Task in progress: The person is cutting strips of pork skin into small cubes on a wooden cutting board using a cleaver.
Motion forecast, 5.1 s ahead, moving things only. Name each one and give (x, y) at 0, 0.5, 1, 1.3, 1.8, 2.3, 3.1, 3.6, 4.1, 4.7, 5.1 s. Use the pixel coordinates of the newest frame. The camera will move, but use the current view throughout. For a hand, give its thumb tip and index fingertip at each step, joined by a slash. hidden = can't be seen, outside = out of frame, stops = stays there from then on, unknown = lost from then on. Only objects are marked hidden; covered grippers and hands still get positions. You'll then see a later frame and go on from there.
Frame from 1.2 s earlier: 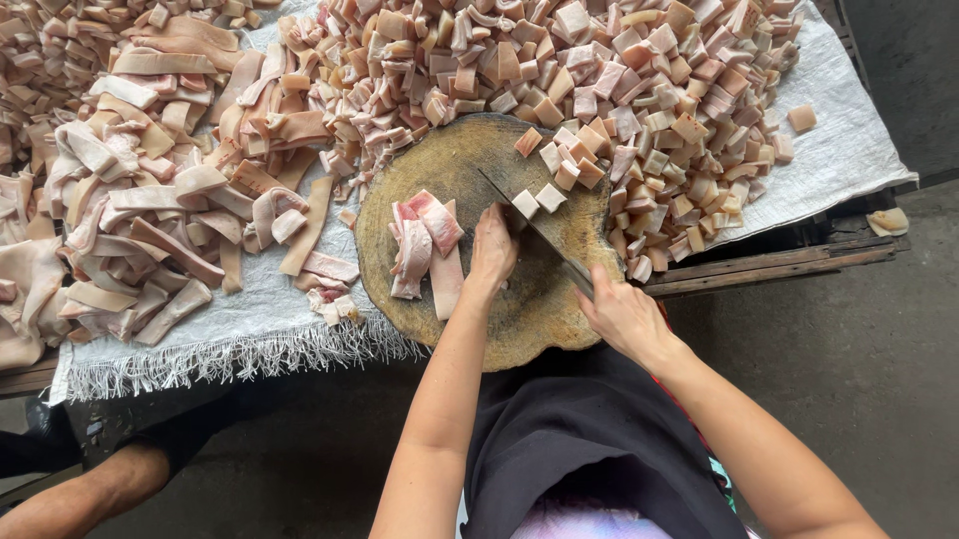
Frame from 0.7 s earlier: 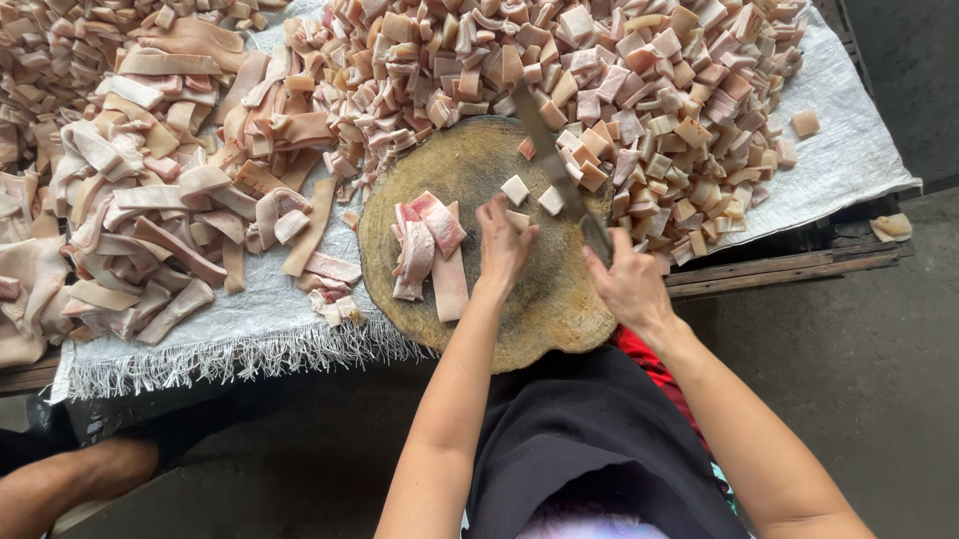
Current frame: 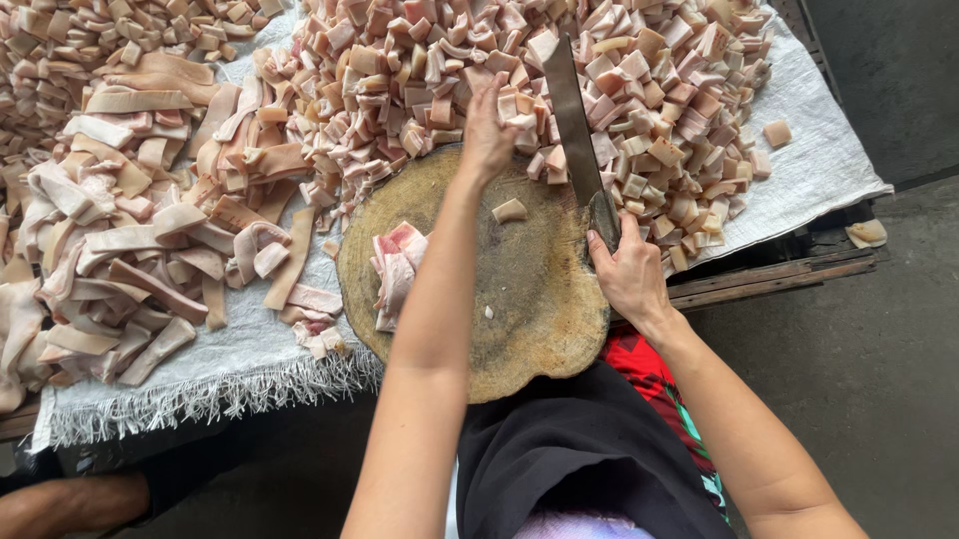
steel cleaver: (577, 142) (538, 240) (566, 211) (568, 206) (566, 206) (568, 207) (516, 238) (527, 260) (490, 213) (580, 216) (566, 204)
pink pork skin piece: (408, 243) (408, 243) (408, 243) (418, 235) (514, 240) (504, 219) (504, 227) (529, 235) (529, 235) (549, 233) (521, 222)
pale fatty pork skin strip: (393, 289) (393, 289) (396, 293) (398, 298) (478, 287) (491, 287) (427, 299) stops
left hand: (519, 130)/(500, 75) (424, 232)/(392, 230) (404, 242)/(388, 239) (422, 245)/(414, 232) (485, 223)/(479, 216) (490, 232)/(459, 219) (496, 238)/(473, 231) (488, 254)/(481, 253) (459, 280)/(460, 280) (537, 244)/(541, 235) (495, 224)/(490, 221)
right hand: (591, 234)/(608, 219) (580, 297)/(597, 284) (593, 286)/(617, 273) (594, 284)/(618, 270) (593, 284)/(617, 272) (595, 286)/(619, 274) (548, 306)/(565, 294) (565, 334)/(582, 317) (529, 283)/(541, 257) (601, 300)/(623, 278) (596, 292)/(613, 271)

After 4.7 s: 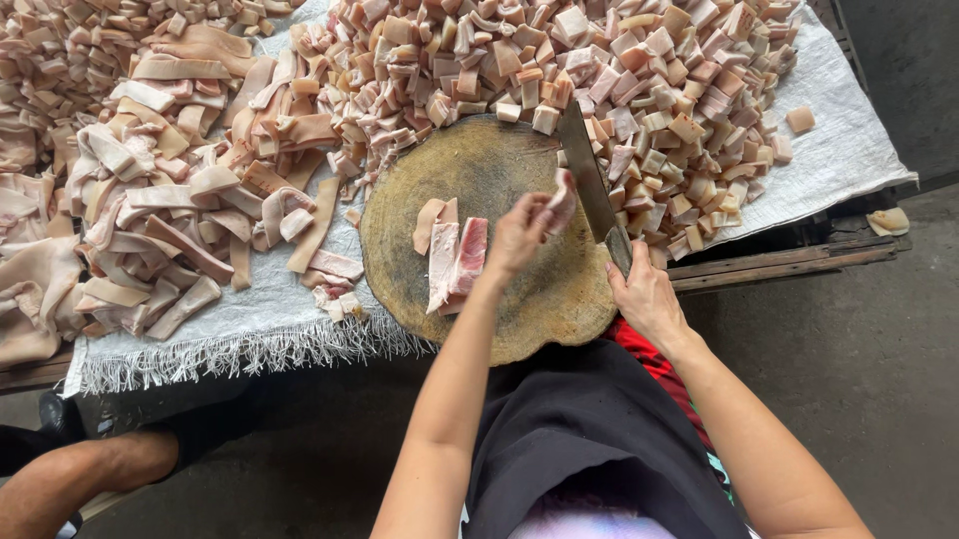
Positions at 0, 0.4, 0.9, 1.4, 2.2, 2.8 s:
steel cleaver: (590, 183) (578, 168) (540, 170) (535, 124) (530, 133) (537, 143)
pink pork skin piece: (560, 202) (534, 194) (531, 192) (532, 199) (528, 199) (523, 201)
left hand: (548, 212)/(552, 206) (508, 194)/(503, 192) stops
right hand: (608, 264)/(631, 246) (604, 252)/(621, 234) (572, 236)/(595, 214) (577, 227)/(593, 205) (575, 226)/(591, 210) (576, 229)/(593, 221)

